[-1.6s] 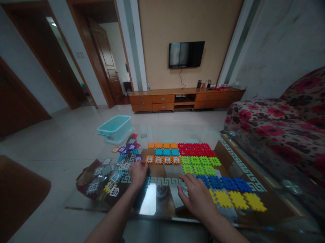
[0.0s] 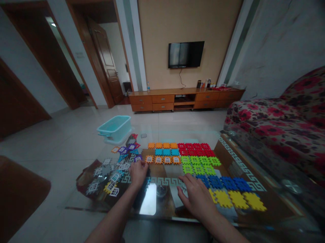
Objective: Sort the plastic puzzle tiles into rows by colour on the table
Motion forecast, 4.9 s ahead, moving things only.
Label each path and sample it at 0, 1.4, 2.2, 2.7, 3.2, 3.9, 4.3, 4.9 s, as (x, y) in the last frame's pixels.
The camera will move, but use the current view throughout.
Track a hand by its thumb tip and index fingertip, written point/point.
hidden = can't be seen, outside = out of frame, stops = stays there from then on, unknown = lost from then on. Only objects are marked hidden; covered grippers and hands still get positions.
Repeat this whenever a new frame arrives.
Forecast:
orange tile with white window: (115, 149) (117, 149) (107, 152) (139, 156) (175, 175) (175, 180) (174, 178) (171, 175)
left hand: (145, 163)/(145, 165) (118, 152)/(114, 150) (110, 155)/(105, 149) (138, 156)/(138, 156) (173, 171)/(170, 172) (173, 175)/(171, 175) (173, 172)/(171, 173) (170, 170)/(168, 171)
right hand: (181, 187)/(179, 179) (169, 221)/(165, 209) (170, 216)/(168, 213) (174, 205)/(169, 198) (182, 185)/(178, 168) (181, 186)/(174, 177) (179, 184)/(174, 174) (173, 181)/(170, 169)

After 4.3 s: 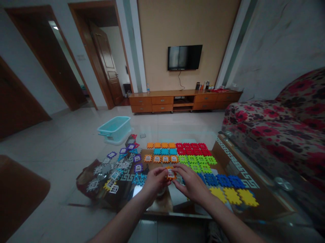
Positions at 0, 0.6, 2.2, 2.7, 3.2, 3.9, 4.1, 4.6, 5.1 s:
orange tile with white window: (171, 174) (168, 171) (174, 158) stops
left hand: (170, 169)/(168, 170) (167, 167)/(166, 168) (162, 167)/(159, 167) (162, 168)/(159, 167) (162, 169)/(160, 168) (162, 171)/(161, 169) stops
right hand: (176, 181)/(171, 171) (170, 178)/(168, 166) (176, 161)/(176, 155) stops

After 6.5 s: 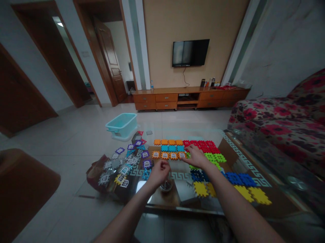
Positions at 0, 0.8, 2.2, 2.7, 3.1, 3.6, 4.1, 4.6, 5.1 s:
light blue triangular tiles: (147, 175) (147, 175) (153, 175) (154, 173) (158, 175) (174, 180) (172, 168) (176, 167) (176, 167)
left hand: (169, 167)/(168, 165) (145, 181)/(150, 167) (150, 171)/(150, 168) (152, 178)/(155, 172) (156, 178)/(157, 175) (175, 187)/(174, 184) (169, 174)/(167, 163) (175, 171)/(173, 172) (174, 172)/(174, 176)
right hand: (182, 158)/(184, 150) (194, 173)/(191, 171) (191, 178)/(188, 176) (190, 179)/(187, 177) (187, 182)/(183, 179) (180, 184)/(178, 181) (183, 171)/(184, 172) (186, 168)/(187, 170) (185, 168)/(184, 169)

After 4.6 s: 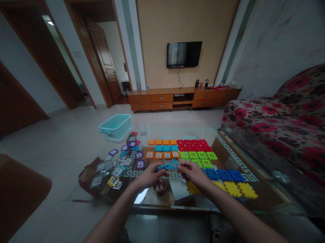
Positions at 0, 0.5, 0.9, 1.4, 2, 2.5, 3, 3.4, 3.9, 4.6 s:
light blue triangular tiles: (168, 166) (169, 167) (172, 165) (172, 167) (173, 166) (173, 163) (173, 162) (171, 159) stops
left hand: (167, 170)/(166, 171) (166, 172)/(166, 175) (168, 169)/(170, 170) (168, 170)/(174, 168) (169, 169)/(169, 168) (170, 168)/(170, 166) (169, 166)/(169, 164) (166, 160)/(164, 160) stops
right hand: (177, 166)/(179, 169) (176, 167)/(176, 168) (178, 164)/(177, 164) (177, 166)/(174, 164) (177, 165)/(176, 163) (178, 164)/(177, 165) (177, 164)/(176, 165) (179, 162)/(178, 162) (179, 163)/(178, 163) (181, 162)/(180, 161)

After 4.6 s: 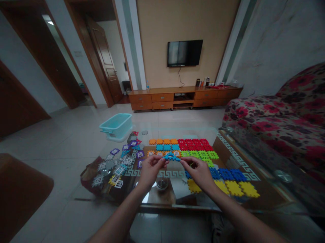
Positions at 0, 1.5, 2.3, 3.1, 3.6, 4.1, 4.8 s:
light blue triangular tiles: (171, 157) (172, 158) (193, 152) (220, 163) (220, 163) stops
right hand: (182, 161)/(181, 160) (181, 162)/(180, 161) (203, 156)/(202, 156) (229, 163)/(227, 165) (230, 164)/(227, 164) (221, 159)/(221, 160) (220, 160)/(220, 163)

